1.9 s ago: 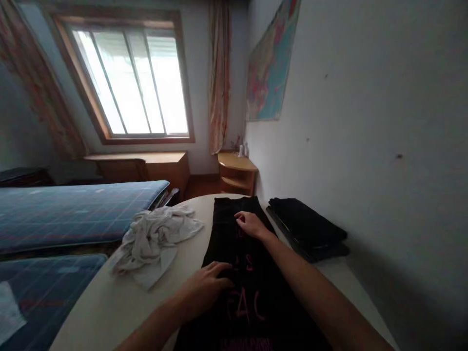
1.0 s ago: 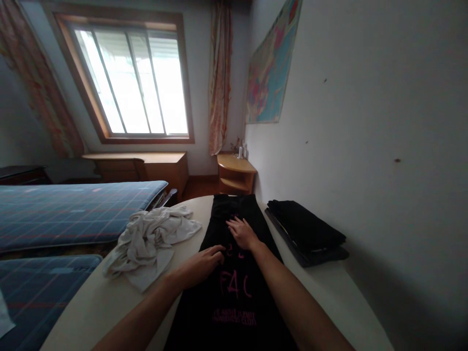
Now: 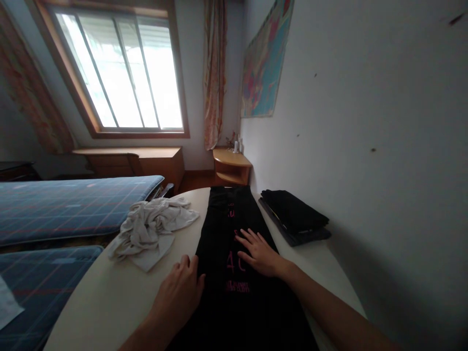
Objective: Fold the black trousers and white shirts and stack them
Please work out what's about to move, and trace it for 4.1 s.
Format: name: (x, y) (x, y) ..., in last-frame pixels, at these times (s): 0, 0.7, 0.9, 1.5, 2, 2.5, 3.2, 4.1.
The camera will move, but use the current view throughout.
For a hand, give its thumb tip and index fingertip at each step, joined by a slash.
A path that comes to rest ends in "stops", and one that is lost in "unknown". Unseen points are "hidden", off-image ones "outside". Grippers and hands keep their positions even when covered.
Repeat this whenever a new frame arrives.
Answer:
black garment with pink lettering: (235, 255) (235, 263) (235, 266) (233, 264) (235, 265) (236, 263) (238, 262) (241, 269)
left hand: (200, 275)/(199, 270) (218, 307)/(206, 305) (210, 308)/(204, 313) (205, 349)/(224, 350) outside outside outside (198, 258)/(205, 249)
right hand: (238, 255)/(235, 237) outside unknown

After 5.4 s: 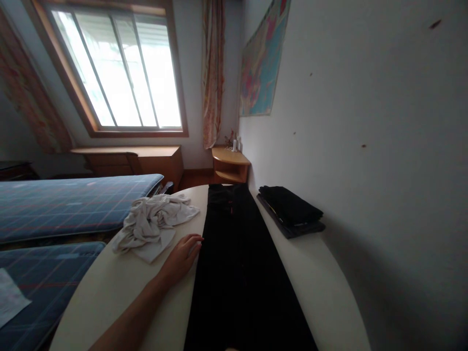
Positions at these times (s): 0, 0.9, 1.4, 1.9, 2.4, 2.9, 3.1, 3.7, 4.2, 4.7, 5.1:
black garment with pink lettering: (238, 257) (231, 253) (231, 245) (229, 239) (230, 238) (230, 240) (230, 240) (231, 242) (232, 246) stops
left hand: (200, 243)/(205, 241) (205, 237)/(210, 223) (203, 237)/(209, 228) (202, 238)/(209, 231) (202, 239)/(212, 225) (202, 240)/(213, 223) (206, 240)/(217, 224) (211, 247)/(221, 234) stops

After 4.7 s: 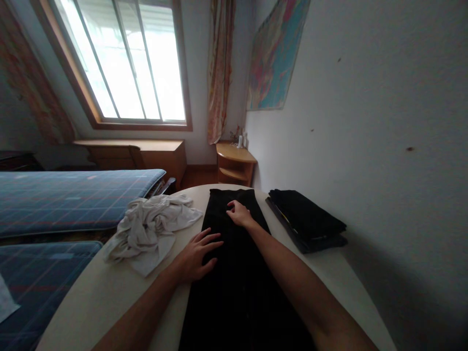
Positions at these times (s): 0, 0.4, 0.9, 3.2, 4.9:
black garment with pink lettering: (237, 261) (237, 262) (238, 264) (241, 265) (246, 288)
left hand: (213, 260)/(224, 243) (215, 257)/(225, 242) (217, 256)/(225, 242) (222, 232)/(226, 217) outside
right hand: (228, 212)/(228, 207) (229, 212)/(228, 208) (240, 218)/(238, 208) (250, 227)/(252, 216) outside

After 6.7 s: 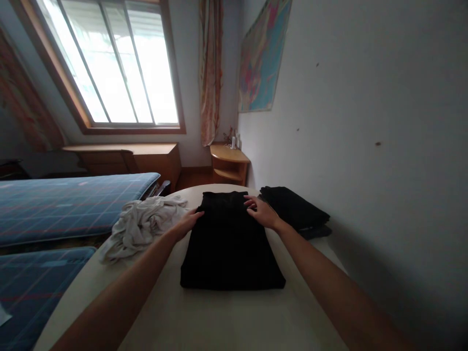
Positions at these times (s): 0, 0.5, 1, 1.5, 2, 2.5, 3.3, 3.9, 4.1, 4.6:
black garment with pink lettering: (230, 244) (229, 243) (231, 268) (235, 296) (235, 294) (236, 294) (234, 292) (233, 274) stops
left hand: (207, 211)/(208, 210) (204, 279)/(214, 263) (196, 330)/(204, 329) outside/(225, 342) (213, 289)/(216, 264) (216, 288)/(221, 274) (220, 247)/(230, 236) (219, 219)/(224, 214) (219, 223)/(223, 218) (220, 218)/(221, 216)
right hand: (250, 210)/(244, 198) (253, 293)/(241, 267) (275, 332)/(263, 330) outside (254, 282)/(255, 265) (255, 288)/(254, 272) (246, 241)/(242, 237) (236, 216)/(238, 214) (236, 219)/(239, 218) (239, 213)/(242, 213)

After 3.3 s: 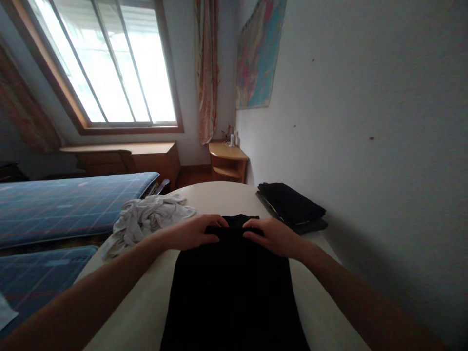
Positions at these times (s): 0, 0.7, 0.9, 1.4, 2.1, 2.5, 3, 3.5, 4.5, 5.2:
black garment with pink lettering: (233, 283) (232, 268) (233, 270) (232, 268) (232, 272) (233, 246) stops
left hand: (219, 241)/(228, 230) (218, 216)/(223, 210) (218, 219)/(222, 215) (219, 215)/(220, 213) (206, 222)/(202, 213) (208, 204)/(202, 195) (194, 249)/(190, 238) (194, 280)/(189, 256) (188, 276)/(188, 258) (202, 290)/(217, 281)
right hand: (244, 235)/(240, 232) (234, 212)/(236, 210) (235, 215)/(237, 214) (238, 209)/(241, 209) (252, 220)/(255, 209) (251, 203)/(257, 194) (269, 256)/(270, 236) (279, 284)/(276, 263) (278, 285)/(270, 273) (247, 291)/(232, 277)

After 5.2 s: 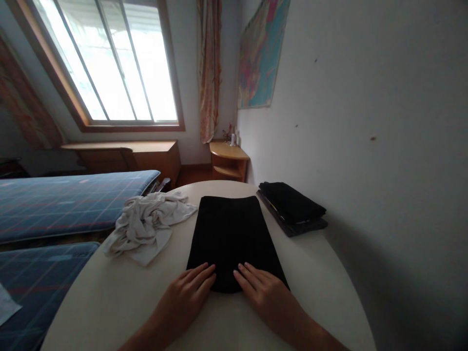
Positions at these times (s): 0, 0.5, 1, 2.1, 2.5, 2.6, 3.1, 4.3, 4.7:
black garment with pink lettering: (233, 243) (229, 275) (230, 278) (230, 273) (230, 270) (230, 269) (229, 271) (230, 303) (231, 300)
left hand: (204, 285)/(218, 278) outside (219, 237)/(218, 222) (206, 228)/(205, 222) (204, 220)/(206, 212) (204, 217)/(206, 210) (203, 217)/(203, 207) outside/(199, 347) (174, 264)/(185, 251)
right hand: (248, 287)/(232, 274) outside (229, 247)/(226, 226) (242, 227)/(243, 221) (243, 219)/(241, 214) (244, 216)/(241, 209) (250, 213)/(245, 205) (271, 347)/(260, 332) (282, 257)/(274, 239)

